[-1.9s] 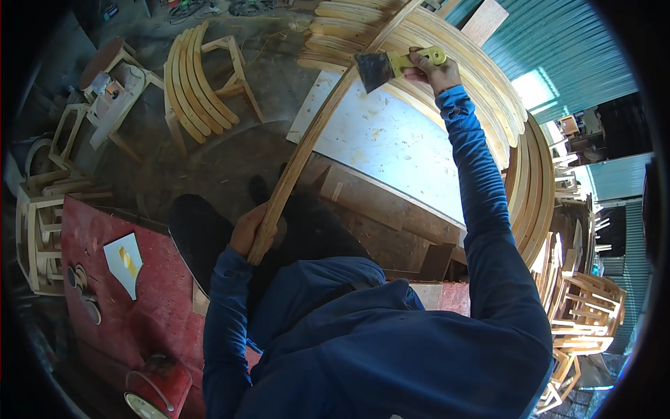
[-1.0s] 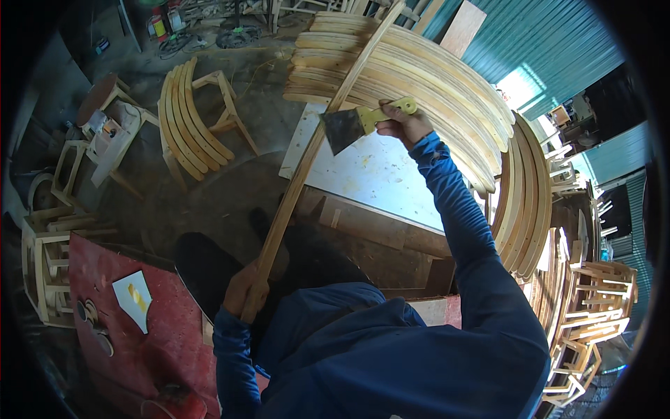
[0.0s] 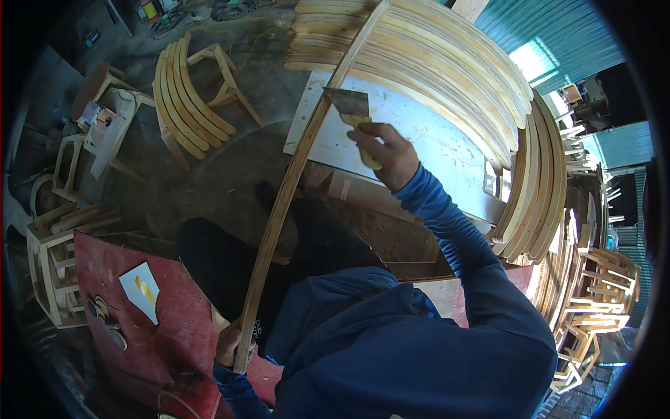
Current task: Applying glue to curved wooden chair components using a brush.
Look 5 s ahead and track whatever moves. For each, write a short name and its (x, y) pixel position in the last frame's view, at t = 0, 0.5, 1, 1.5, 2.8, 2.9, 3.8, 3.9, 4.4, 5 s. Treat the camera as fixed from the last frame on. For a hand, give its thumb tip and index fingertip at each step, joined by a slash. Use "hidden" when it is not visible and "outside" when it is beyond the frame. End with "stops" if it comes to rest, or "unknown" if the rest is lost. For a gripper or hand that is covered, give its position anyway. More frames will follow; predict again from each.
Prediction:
curved laminated wooden strip: (295, 170) (300, 164) (267, 250) (247, 261) (251, 249) (253, 247) (300, 163) (301, 159) (299, 158) (295, 163)
putty knife with yellow handle: (357, 123) (341, 138) (153, 247) (141, 282) (133, 280) (129, 277) (405, 85) (405, 84) (381, 78) (385, 77)
left hand: (234, 330)/(252, 316) (233, 327)/(253, 313) (249, 306)/(260, 298) (240, 300)/(255, 288) (240, 295)/(256, 284) (241, 295)/(256, 284) (233, 300)/(248, 305) stops
right hand: (366, 152)/(354, 138) (351, 167)/(342, 150) (169, 239)/(155, 245) (150, 272)/(141, 284) (133, 277)/(130, 278) (125, 273)/(123, 270) (422, 104)/(424, 96) (415, 106)/(419, 98) (395, 101)/(395, 92) (397, 97)/(397, 88)

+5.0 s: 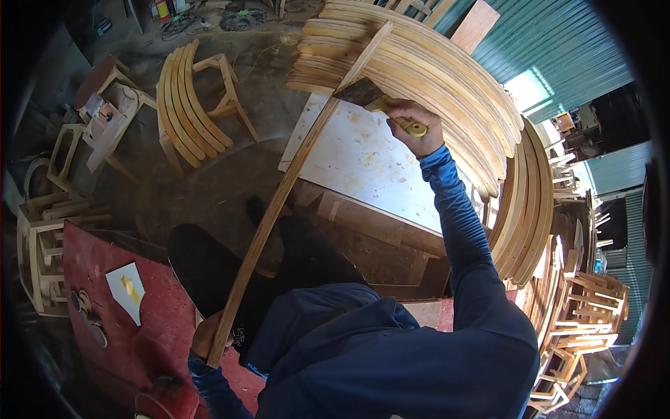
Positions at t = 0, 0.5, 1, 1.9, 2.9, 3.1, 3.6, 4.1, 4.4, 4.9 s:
curved laminated wooden strip: (288, 180) (288, 180) (286, 181) (283, 184) (280, 183) stops
putty knife with yellow handle: (380, 105) (361, 127) (353, 136) (358, 128) (347, 135) (350, 122) (340, 134) (347, 139) (341, 117) (332, 165)
right hand: (390, 124)/(390, 115) (366, 148)/(365, 135) (361, 164)/(354, 150) (366, 149)/(361, 134) (358, 152)/(347, 137) (358, 143)/(346, 127) (349, 145)/(341, 132) (358, 138)/(352, 125) (348, 129)/(343, 116) (343, 190)/(330, 176)

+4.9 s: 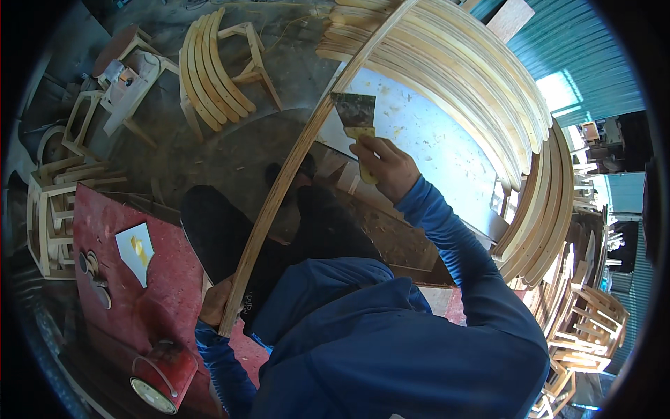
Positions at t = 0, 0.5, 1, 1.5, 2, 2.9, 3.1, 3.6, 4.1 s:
curved laminated wooden strip: (299, 150) (297, 152) (300, 148) (292, 157) (284, 158) (281, 167) (278, 161) (297, 156) (293, 154)
putty knife with yellow handle: (360, 133) (339, 163) (411, 76) (339, 180) (364, 84) (354, 122) (322, 143) (404, 104) (410, 126)
left hand: (224, 280)/(246, 278) (225, 281)/(244, 280) (233, 278)/(244, 278) (218, 277)/(235, 287) (229, 281)/(244, 280) (223, 303)/(236, 290) (220, 311)/(234, 298) (210, 312)/(228, 306) (209, 310)/(225, 304)
right hand: (370, 160)/(358, 144) (353, 186)/(339, 166) (416, 82)/(414, 73) (367, 182)/(360, 167) (367, 104)/(356, 89) (382, 113)/(374, 104) (352, 130)/(343, 121) (430, 102)/(425, 95) (438, 121)/(431, 119)

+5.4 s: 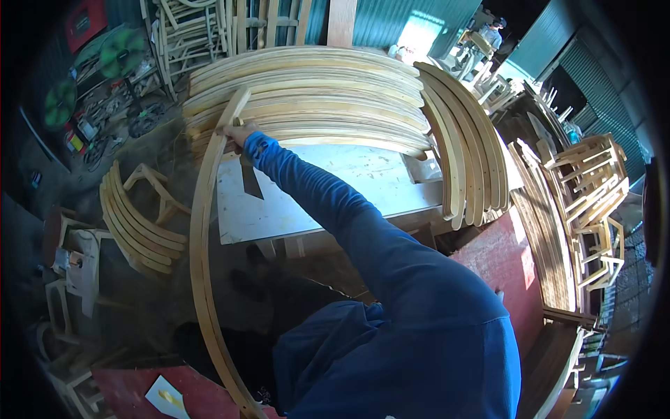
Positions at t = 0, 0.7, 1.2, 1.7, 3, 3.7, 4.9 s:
curved laminated wooden strip: (200, 246) (222, 244) (236, 242) (220, 254) (168, 259) (230, 257) (223, 295)
putty knife with yellow handle: (246, 162) (289, 137) (300, 155) (305, 150) (275, 178) (284, 198) (283, 195)
left hand: (252, 369)/(260, 357) outside/(230, 402) outside/(232, 405) outside outside outside outside
right hand: (213, 133)/(222, 141) (265, 89)/(261, 90) (272, 109)/(265, 103) (282, 96)/(278, 100) (287, 100)/(262, 123) (286, 120)/(246, 130) (267, 137)/(262, 155)

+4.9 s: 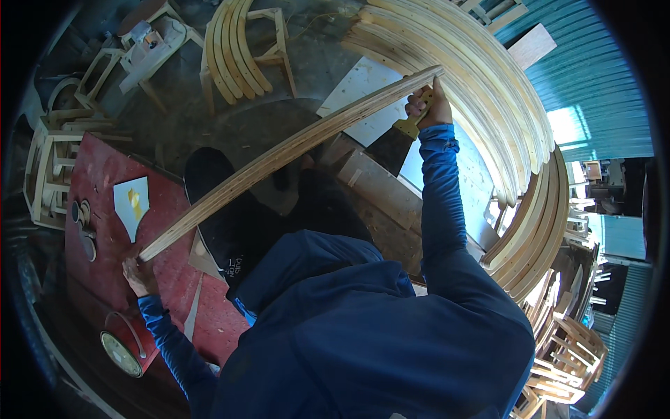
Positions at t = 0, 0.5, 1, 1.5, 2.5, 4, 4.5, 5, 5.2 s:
curved laminated wooden strip: (288, 151) (267, 174) (256, 180) (244, 187) (138, 277) (125, 274) (129, 264) (125, 258) (125, 258)
putty knife with yellow handle: (407, 127) (408, 135) (404, 139) (404, 107) (215, 25) (134, 192) (128, 195) (132, 201) (130, 195)
left hand: (149, 256)/(138, 248) (153, 259)/(141, 249) (152, 261)/(141, 251) (175, 289)/(166, 280) (180, 298)/(190, 283) (205, 291)/(204, 293) (204, 293)/(201, 302) (185, 287)/(171, 294) (184, 288)/(169, 294)
right hand: (438, 78)/(422, 85) (424, 87)/(399, 93) (417, 93)/(400, 102) (414, 59)/(394, 67) outside/(204, 12) (140, 192)/(132, 191) (132, 193)/(127, 194) (139, 196)/(134, 200) (128, 188)/(125, 185)

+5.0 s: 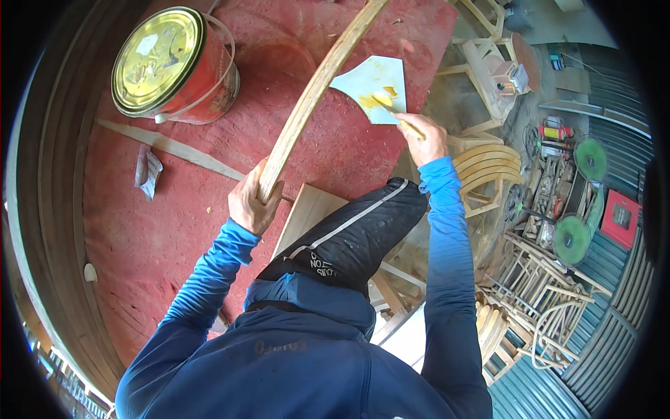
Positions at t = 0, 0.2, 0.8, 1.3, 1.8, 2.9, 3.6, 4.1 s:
curved laminated wooden strip: (322, 79) (326, 84) (342, 86) (333, 61) (320, 60) (309, 105) (317, 108) (316, 107)
putty knife with yellow handle: (398, 114) (413, 128) (424, 197) (423, 171) (417, 140) (416, 143) (373, 138) (365, 129)
left hand: (280, 185)/(266, 157) (279, 184)/(268, 155) (290, 173)/(279, 143) (268, 175)/(257, 152) (266, 176)/(256, 162) (253, 220)/(243, 206) (240, 255)/(233, 239) (239, 254)/(233, 238)
right hand: (402, 130)/(399, 118) (425, 134)/(426, 123) (449, 218)/(453, 199) (445, 214)/(452, 202) (412, 157)/(421, 150) (413, 169)/(426, 156) (386, 157)/(393, 142) (392, 134)/(390, 127)

